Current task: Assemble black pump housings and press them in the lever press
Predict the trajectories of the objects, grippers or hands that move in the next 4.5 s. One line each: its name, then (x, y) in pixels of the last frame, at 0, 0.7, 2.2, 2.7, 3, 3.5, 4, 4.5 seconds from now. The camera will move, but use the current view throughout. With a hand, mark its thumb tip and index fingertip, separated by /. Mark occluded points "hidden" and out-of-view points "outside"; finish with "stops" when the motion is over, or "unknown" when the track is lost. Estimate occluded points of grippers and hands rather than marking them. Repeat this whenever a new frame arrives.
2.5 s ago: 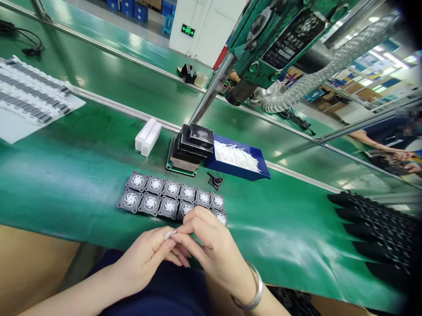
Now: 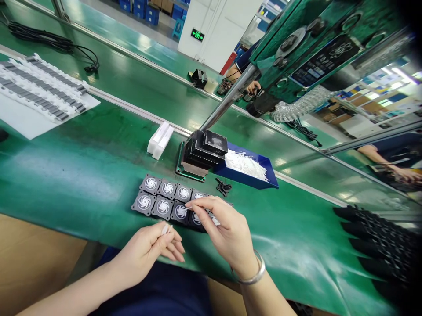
small bunch of white pins: (166, 229) (166, 233) (144, 228) (146, 225) (147, 225) (145, 222) (142, 223) (144, 231)
small white pin: hidden hidden (151, 227) (162, 201) (163, 203) hidden hidden hidden
left hand: (175, 231)/(179, 246) (176, 237)/(186, 252) (149, 230)/(165, 244) (152, 226)/(161, 242) (152, 225)/(161, 241) (150, 225)/(160, 242) (146, 224)/(157, 237) (146, 230)/(162, 236)
right hand: (196, 208)/(189, 206) (174, 235)/(174, 238) (155, 227)/(162, 231) (173, 200)/(165, 199) (167, 203)/(166, 206) (148, 220)/(151, 226) (152, 176)/(148, 175) (149, 175)/(153, 180)

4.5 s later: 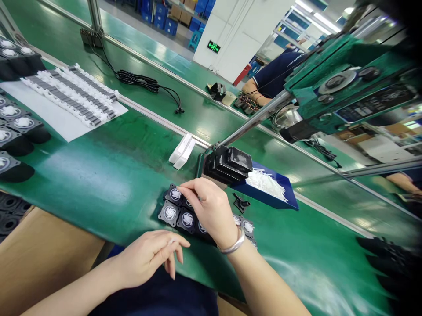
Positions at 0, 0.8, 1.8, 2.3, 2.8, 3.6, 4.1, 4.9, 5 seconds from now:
set of black pump housings with white impellers: (196, 217) (196, 217) (196, 217) (196, 217) (196, 217) (204, 216) (184, 201) (193, 208) (190, 205)
black pump housing with white impeller: (252, 246) (252, 246) (252, 246) (252, 246) (252, 246) (255, 244) (241, 229) (247, 233) (247, 233)
black pump cover with nozzle: (241, 204) (241, 204) (241, 204) (241, 204) (241, 204) (241, 204) (241, 204) (243, 211) (239, 217)
small bunch of white pins: (171, 242) (171, 239) (170, 246) (230, 258) (274, 166) hidden hidden hidden hidden
left hand: (176, 242)/(189, 250) (171, 241)/(184, 253) (177, 244)/(182, 262) (214, 271)/(217, 295) (219, 263)/(220, 273) (193, 235)/(209, 194) (168, 212)/(184, 180) (206, 254)/(218, 221) (222, 250)/(239, 223)
right hand: (179, 187)/(182, 192) (183, 229)/(187, 237) (180, 247)/(177, 229) (243, 258)/(238, 260) (273, 162)/(273, 168) (232, 251)/(243, 210) (224, 236)/(235, 197) (244, 213)/(241, 210) (242, 218)/(241, 217)

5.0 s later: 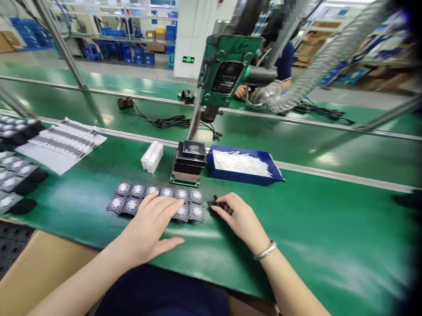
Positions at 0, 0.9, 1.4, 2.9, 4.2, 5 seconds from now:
set of black pump housings with white impellers: (158, 202) hidden hidden hidden hidden (168, 205)
black pump cover with nozzle: (218, 206) (207, 195) stops
bunch of black pump covers: hidden hidden hidden outside outside (314, 246)
left hand: (179, 233)/(183, 204) outside outside outside outside (313, 288)/(335, 238)
right hand: (215, 206)/(217, 205) outside outside outside unknown

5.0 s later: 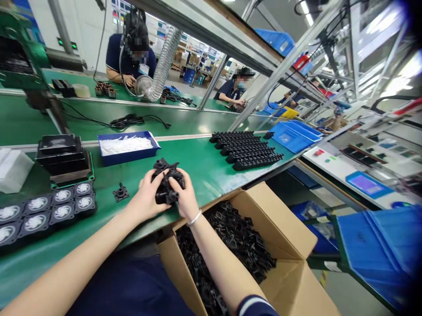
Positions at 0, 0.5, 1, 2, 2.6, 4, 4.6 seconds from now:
bunch of black pump covers: (167, 182) (137, 179) (150, 177) (153, 169) (153, 169) (137, 170) (145, 175)
handful of black pump covers: hidden hidden hidden (187, 253) (187, 264) (151, 172) hidden
left hand: (170, 205)/(169, 172) (146, 202)/(127, 173) (155, 188)/(140, 165) (152, 182)/(133, 159) (149, 181)/(135, 161) (156, 198)/(136, 166) (154, 196)/(147, 170)
right hand: (173, 179)/(177, 171) (145, 170)/(151, 156) (160, 195)/(168, 172) (174, 271)/(178, 242) (179, 272)/(179, 257) (149, 182)/(145, 167) (172, 169)/(175, 160)

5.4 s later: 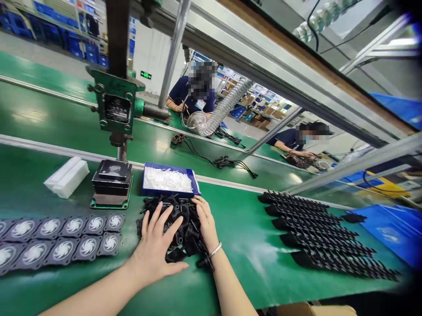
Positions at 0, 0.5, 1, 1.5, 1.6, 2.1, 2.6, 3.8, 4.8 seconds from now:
black pump housing with white impeller: (110, 243) (110, 243) (112, 244) (118, 291) (119, 289) (100, 300) (97, 301) (88, 302) (102, 166)
black pump cover with nozzle: (206, 262) (206, 262) (198, 270) (203, 266) (200, 266) (131, 306) (122, 287) (92, 299) (102, 159)
left hand: (179, 258)/(181, 218) (137, 256)/(129, 216) (111, 249)/(120, 232) (119, 307)/(130, 270) (118, 307)/(128, 268) outside/(108, 270) outside/(106, 273) (95, 315)/(106, 269) (112, 170)/(111, 156)
right hand: (199, 206)/(192, 201) (219, 236)/(217, 229) (195, 273)/(203, 261) (203, 271)/(202, 259) (202, 274)/(198, 262) (143, 312)/(138, 300) (122, 293)/(126, 283) (86, 315)/(93, 299) (154, 49)/(181, 12)

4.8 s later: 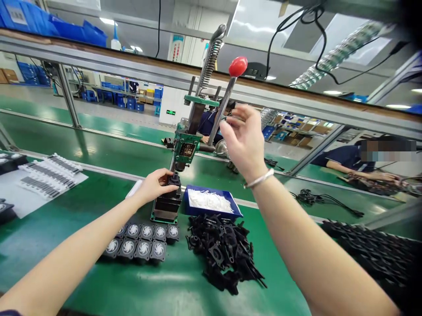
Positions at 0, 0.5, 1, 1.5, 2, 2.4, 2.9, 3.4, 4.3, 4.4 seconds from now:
black pump housing with white impeller: (173, 184) (173, 182) (176, 181) (214, 230) (307, 259) stops
black pump housing with white impeller: (173, 233) (173, 233) (173, 233) (173, 233) (173, 233) (174, 230) (183, 252) (175, 281) (179, 292) (178, 291)
black pump cover with nozzle: (175, 179) (175, 177) (178, 177) (219, 227) (312, 254) (313, 258) stops
black pump cover with nozzle: hidden hidden hidden hidden (223, 278) (223, 278) (211, 265) (215, 272) (184, 295) (182, 293)
left hand: (178, 187)/(174, 178) (178, 185)/(175, 176) (180, 184)/(175, 176) (207, 235)/(219, 222) (219, 281)/(231, 273) (183, 236)/(184, 217) (184, 254)/(187, 253) (186, 293)/(188, 267) (181, 297)/(183, 262) (180, 297)/(182, 262)
right hand: (220, 122)/(233, 105) (239, 141)/(310, 114) unknown

